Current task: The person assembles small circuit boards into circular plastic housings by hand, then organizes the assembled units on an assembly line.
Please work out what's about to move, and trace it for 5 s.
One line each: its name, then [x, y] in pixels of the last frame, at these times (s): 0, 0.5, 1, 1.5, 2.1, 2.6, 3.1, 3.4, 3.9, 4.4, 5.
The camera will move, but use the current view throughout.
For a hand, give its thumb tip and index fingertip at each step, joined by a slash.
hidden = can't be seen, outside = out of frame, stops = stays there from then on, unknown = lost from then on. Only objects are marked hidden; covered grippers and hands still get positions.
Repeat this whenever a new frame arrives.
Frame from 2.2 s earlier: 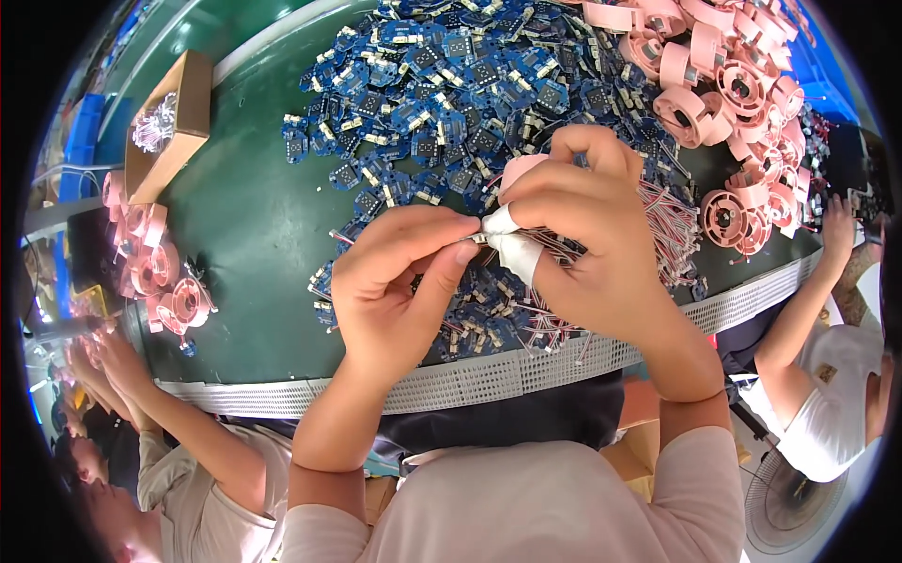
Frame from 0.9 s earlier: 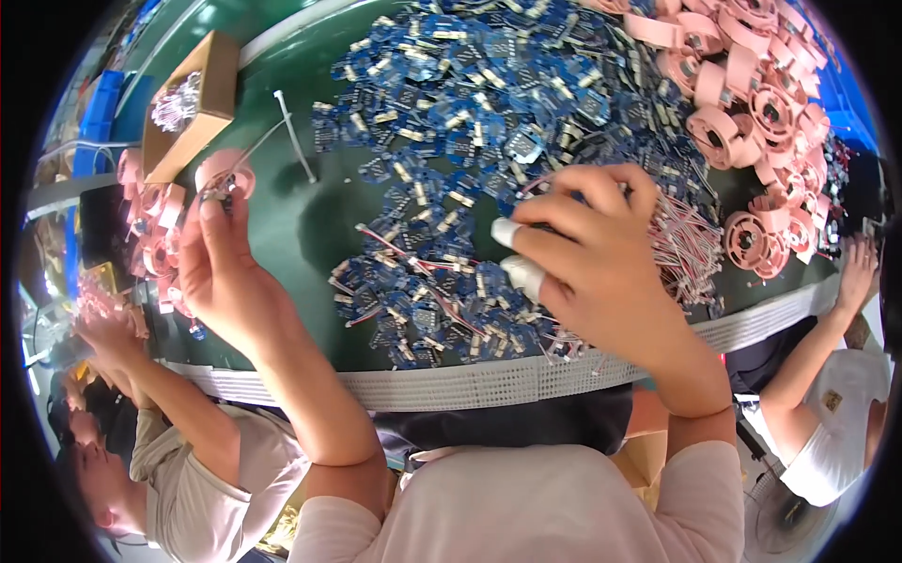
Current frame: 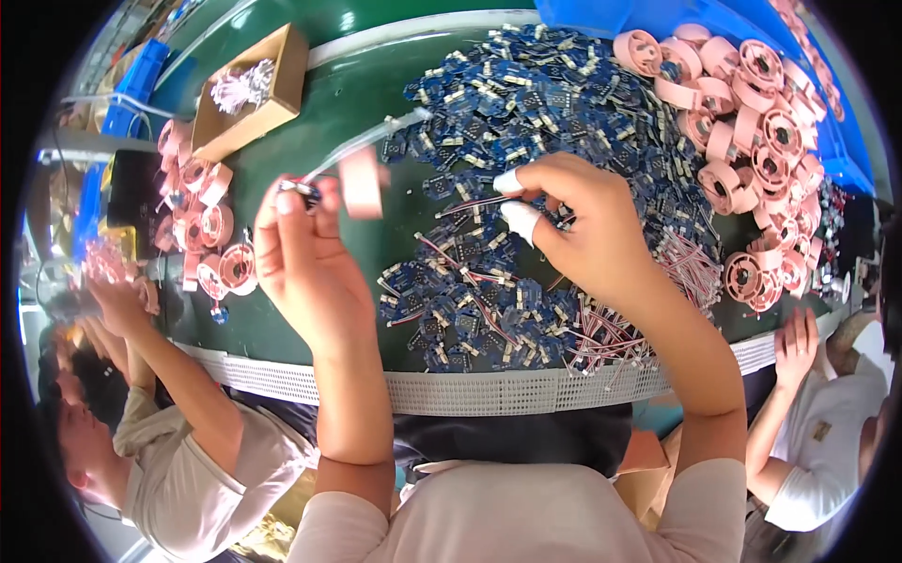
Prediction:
pink circular plastic housing: [361, 183] [251, 207] [251, 207] [251, 207] [251, 207] hidden hidden hidden hidden hidden hidden
pink circular plastic housing: [741, 276] [741, 276] [741, 276] [741, 276] [741, 276] [736, 277] [687, 243] [579, 234] [562, 238] [574, 240] [507, 212]
small blue circuit board: [299, 193] [256, 171] [256, 171] [256, 171] hidden hidden hidden hidden hidden hidden hidden
small blue circuit board: hidden hidden [469, 218] [518, 244] [512, 271] [498, 251] [514, 260] [539, 267] [518, 264] [541, 262] [431, 208]
bunch of red and white wires: [543, 211] [576, 234] [610, 259] [593, 269] [597, 285] hidden hidden hidden [604, 288] [596, 298] [655, 276]
red and white connector wire: [361, 139] [272, 242] [272, 242] [272, 242] [272, 242] hidden hidden hidden hidden hidden hidden
red and white connector wire: hidden hidden hidden [571, 250] [581, 247] [588, 244] [585, 260] hidden hidden hidden [479, 192]
left hand: [283, 203]/[292, 184] [425, 200]/[426, 162] [475, 233]/[474, 197] [519, 261]/[521, 230] [514, 278]/[519, 259] [502, 258]/[500, 231] [510, 268]/[518, 239] [537, 278]/[543, 248] [531, 270]/[538, 249] [531, 270]/[541, 250] [425, 218]/[422, 205]
right hand: [512, 215]/[502, 187] [500, 216]/[471, 190] [592, 236]/[586, 213] [547, 266]/[553, 247] [553, 292]/[560, 275] [731, 270]/[743, 256] [683, 245]/[698, 227] [577, 274]/[578, 256] [556, 277]/[557, 255] [563, 278]/[563, 267] [607, 268]/[618, 228]

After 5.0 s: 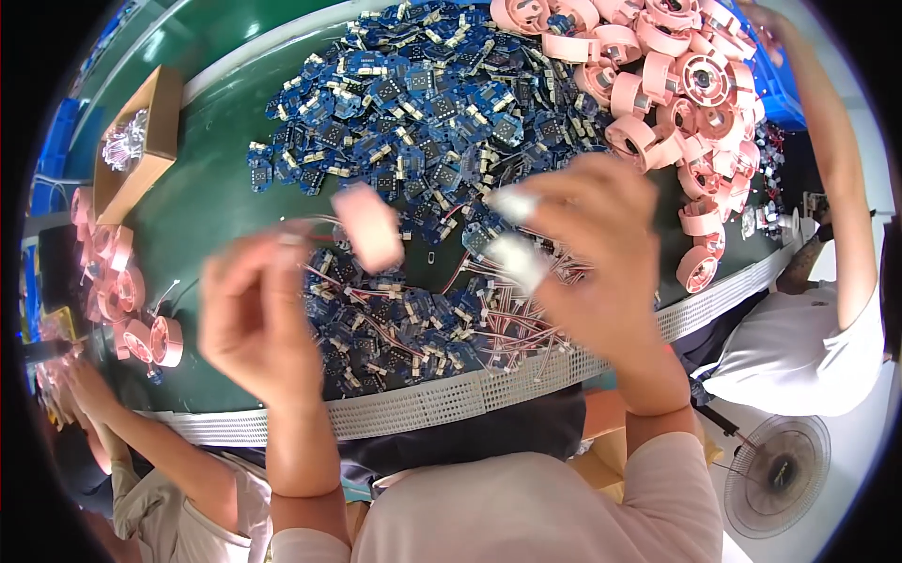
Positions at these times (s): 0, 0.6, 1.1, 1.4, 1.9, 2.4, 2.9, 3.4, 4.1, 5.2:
pink circular plastic housing: [368, 227] [147, 259] stops
pink circular plastic housing: [703, 79] [703, 79] [703, 79] [703, 79] [703, 79] [703, 79] [703, 79] [703, 79] [703, 79] [456, 219]
small blue circuit board: hidden hidden [330, 243] [385, 253] [410, 266] [379, 235] [407, 251] [392, 267] [368, 270] [394, 256]
bunch of red and white wires: [564, 263] [612, 233] [569, 223] [514, 262] [511, 266] [507, 271] [504, 273] hidden hidden hidden
red and white connector wire: [317, 220] [199, 244] [136, 263] [136, 263] [136, 263] [136, 263] [136, 263] hidden hidden hidden
red and white connector wire: hidden hidden hidden [444, 230] [443, 237] [442, 244] [457, 254] [448, 245] [434, 232] hidden
left hand: [288, 251]/[280, 239] [356, 248]/[352, 214] [341, 248]/[345, 213] [376, 260]/[383, 225] [413, 275]/[412, 241] [376, 251]/[361, 205] [410, 269]/[402, 237] [398, 281]/[390, 257] [377, 278]/[363, 258] [399, 272]/[394, 240]
right hand: [505, 262]/[508, 216] [584, 224]/[587, 207] [508, 208]/[497, 174] [464, 242]/[455, 216] [463, 277]/[452, 258] [463, 260]/[450, 235] [446, 273]/[440, 253] [438, 278]/[435, 261] [691, 136]/[712, 119] [449, 269]/[435, 246]

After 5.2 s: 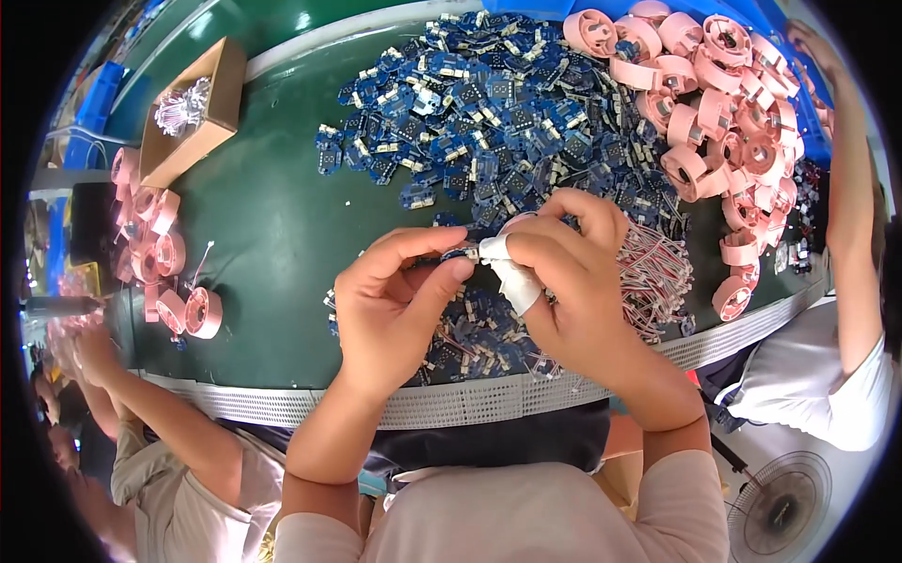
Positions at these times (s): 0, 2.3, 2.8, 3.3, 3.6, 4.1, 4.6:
pink circular plastic housing: [521, 225] [244, 180] stops
small blue circuit board: hidden [483, 257] [485, 261] [474, 285] [454, 285] [466, 302] [419, 265]
bunch of red and white wires: hidden [566, 281] [565, 282] hidden hidden hidden [723, 337]
red and white connector wire: hidden [537, 265] [536, 267] hidden hidden hidden [481, 223]
left hand: [462, 269]/[462, 238] [486, 273]/[484, 243] [487, 279]/[492, 246] [472, 296]/[483, 278] [464, 293]/[459, 270] [464, 309]/[472, 291] [418, 265]/[414, 246]
right hand: [510, 272]/[502, 248] [529, 278]/[529, 257] [525, 281]/[531, 264] [506, 311]/[513, 297] [506, 305]/[508, 304] [514, 322]/[515, 323] [717, 304]/[734, 297]

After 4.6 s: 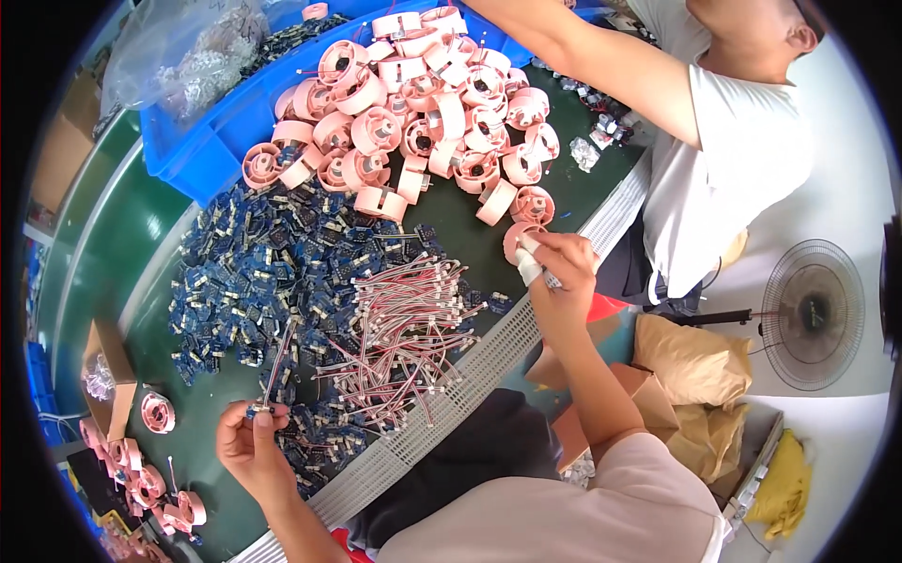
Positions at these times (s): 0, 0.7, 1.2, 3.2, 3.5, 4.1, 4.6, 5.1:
pink circular plastic housing: [524, 243] hidden hidden hidden hidden [162, 428] [137, 445] [137, 445]
small blue circuit board: [261, 411] [275, 418] hidden [293, 399] [287, 402] [156, 444] hidden hidden
bunch of red and white wires: [552, 280] hidden hidden [333, 393] [339, 418] [337, 335] [340, 267] [330, 264]
red and white connector wire: [279, 360] [300, 393] hidden hidden hidden [143, 405] hidden hidden
left hand: [259, 412]/[250, 402] [278, 424]/[269, 405] [285, 410]/[285, 406] [295, 408]/[285, 394] [289, 410]/[278, 399] [156, 447]/[149, 441] [261, 385]/[253, 362] [250, 396]/[237, 373]
right hand: [522, 261]/[532, 241] [313, 311]/[309, 286] [314, 414]/[308, 401] [311, 397]/[309, 395] [311, 415]/[295, 408] [384, 283]/[372, 277] [320, 295]/[316, 280] [309, 280]/[308, 266]

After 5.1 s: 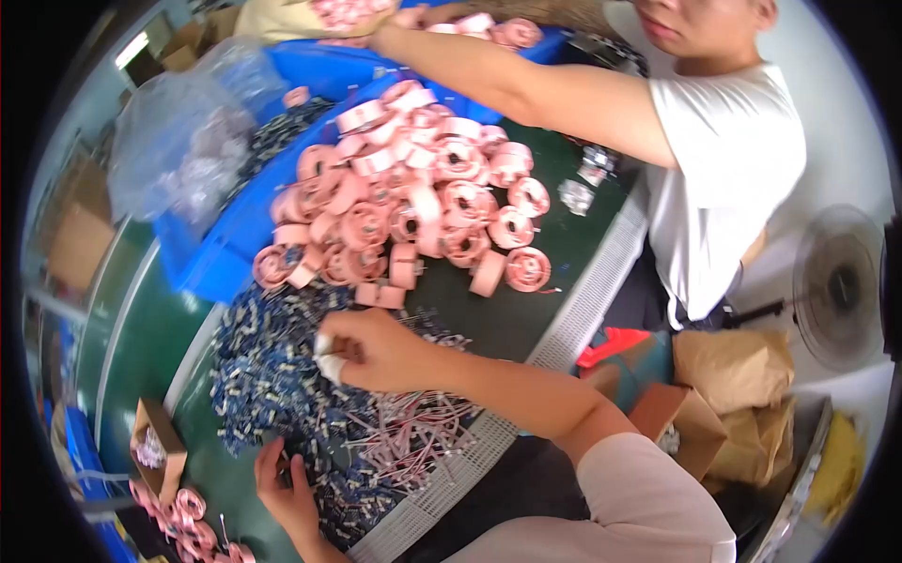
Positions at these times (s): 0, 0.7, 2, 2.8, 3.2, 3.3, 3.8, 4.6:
bunch of red and white wires: [347, 350] [387, 323] hidden hidden hidden hidden hidden hidden
left hand: [293, 460]/[279, 442] [293, 467]/[272, 460] [243, 474]/[236, 469] [229, 481]/[225, 480] [229, 482]/[225, 482] [229, 483]/[225, 482] [230, 482]/[227, 481] [237, 480]/[238, 481]
right hand: [330, 366]/[328, 355] [358, 297]/[352, 287] [394, 247]/[390, 236] [364, 327]/[371, 316] [376, 330]/[377, 312] [365, 331]/[366, 311] [374, 315]/[378, 295] [356, 307]/[354, 290]

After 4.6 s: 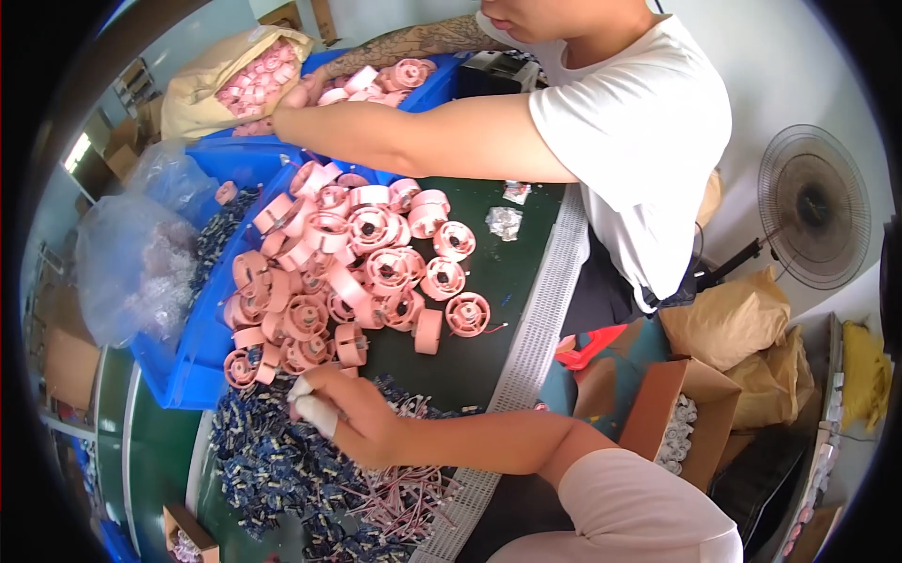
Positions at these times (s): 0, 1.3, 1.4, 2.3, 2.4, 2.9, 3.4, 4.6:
small blue circuit board: hidden [286, 562] outside [297, 550] [302, 545] [322, 532] [342, 542] [320, 550]
red and white connector wire: hidden hidden hidden hidden hidden [333, 516] hidden [349, 530]
left hand: outside outside outside [301, 551]/[285, 545] [309, 548]/[290, 542] [333, 535]/[314, 527] [350, 545]/[335, 540] [327, 548]/[313, 547]
right hand: [306, 405]/[299, 392] [319, 391]/[307, 374] [322, 371]/[311, 357] [312, 414]/[304, 405] [317, 433]/[305, 423] [344, 523]/[329, 518] [354, 541]/[345, 537] [468, 315]/[463, 306]

